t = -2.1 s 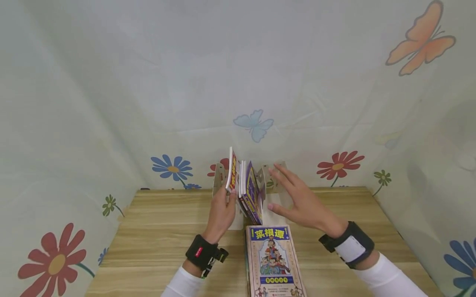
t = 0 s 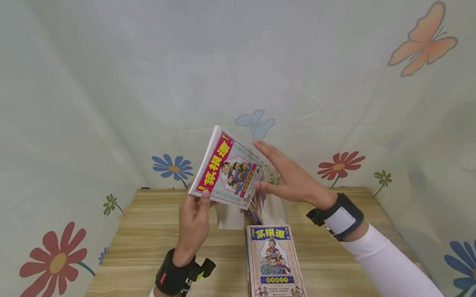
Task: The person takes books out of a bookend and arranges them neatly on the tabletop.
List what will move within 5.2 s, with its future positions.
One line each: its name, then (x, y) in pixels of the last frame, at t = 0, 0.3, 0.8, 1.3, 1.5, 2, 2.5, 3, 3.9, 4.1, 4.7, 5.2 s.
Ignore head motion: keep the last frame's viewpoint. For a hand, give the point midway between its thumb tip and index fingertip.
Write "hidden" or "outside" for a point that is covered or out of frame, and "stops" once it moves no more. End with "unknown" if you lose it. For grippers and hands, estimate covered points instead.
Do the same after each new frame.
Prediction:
pale blue book with pink title banner: (231, 171) (235, 176) (244, 183) (251, 192) (255, 195) (265, 199) (277, 204) (279, 214) (279, 235) (279, 238) (277, 251) (276, 255)
left hand: (213, 182) (215, 187) (222, 195) (228, 201) (230, 202) (238, 204) (255, 219) (259, 226) (257, 233) (256, 235) (256, 243) (254, 246)
right hand: (258, 165) (261, 164) (267, 164) (278, 177) (283, 180) (295, 190) (306, 195) (306, 204) (303, 224) (303, 227) (301, 241) (299, 244)

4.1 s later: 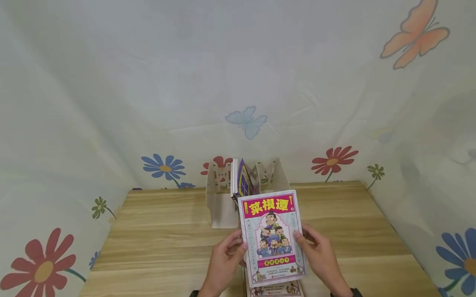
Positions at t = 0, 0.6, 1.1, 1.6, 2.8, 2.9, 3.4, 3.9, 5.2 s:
pale blue book with pink title banner: (272, 238) (271, 250) (270, 254) (269, 257) stops
left hand: (250, 235) (250, 242) (249, 245) (249, 251) (249, 252) (249, 252) (239, 238) (235, 224) (236, 194)
right hand: (296, 225) (295, 238) (293, 241) (291, 246) (291, 247) (292, 246) (292, 239) (282, 240) (283, 234)

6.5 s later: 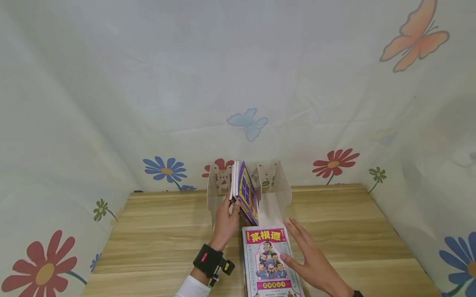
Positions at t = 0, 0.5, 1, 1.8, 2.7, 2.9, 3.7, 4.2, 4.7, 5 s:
dark brown Sherlock Holmes book: (233, 184) (231, 183) (228, 179) (226, 173) (223, 168) (222, 166) (217, 163) (227, 162) (240, 169) (245, 176)
left hand: (240, 192) (236, 190) (233, 188) (228, 181) (223, 172) (222, 172) (213, 168) (213, 167) (223, 176) (227, 179)
right hand: (285, 235) (282, 235) (280, 230) (282, 221) (282, 209) (282, 207) (284, 198) (286, 196) stops

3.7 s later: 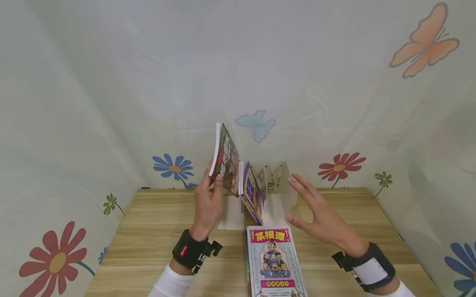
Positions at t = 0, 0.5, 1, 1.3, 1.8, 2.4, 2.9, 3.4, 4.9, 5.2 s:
dark brown Sherlock Holmes book: (226, 162) (236, 161) (250, 168) (254, 175) (257, 185) (258, 203) (264, 213) (268, 223) (280, 242) (283, 241)
left hand: (222, 166) (223, 165) (233, 174) (237, 177) (238, 187) (235, 200) (236, 207) (235, 210) (247, 227) (255, 237)
right hand: (291, 198) (293, 196) (294, 194) (294, 193) (295, 193) (293, 193) (293, 197) (293, 212) (310, 227) (313, 230)

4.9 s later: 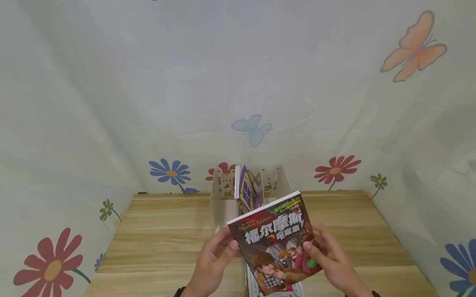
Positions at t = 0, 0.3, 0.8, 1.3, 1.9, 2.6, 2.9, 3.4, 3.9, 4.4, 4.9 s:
dark brown Sherlock Holmes book: (276, 245) (279, 244) (279, 250) (278, 253) (277, 258) (275, 261) (275, 262) (274, 264) stops
left hand: (243, 231) (251, 241) (255, 249) (254, 248) (254, 248) (254, 252) (254, 251) (253, 252) stops
right hand: (306, 230) (309, 233) (307, 239) (303, 245) (299, 250) (296, 254) stops

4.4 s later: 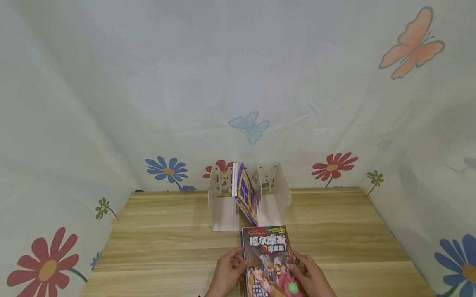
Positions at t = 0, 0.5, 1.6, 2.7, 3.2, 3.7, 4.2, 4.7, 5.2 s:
left hand: (250, 252) (247, 250) (248, 237) (234, 197) (234, 189) (239, 189) (240, 190) (237, 191) (232, 186)
right hand: (292, 254) (292, 252) (285, 248) (284, 240) (284, 239) (286, 238) (284, 242) (285, 242) (287, 238)

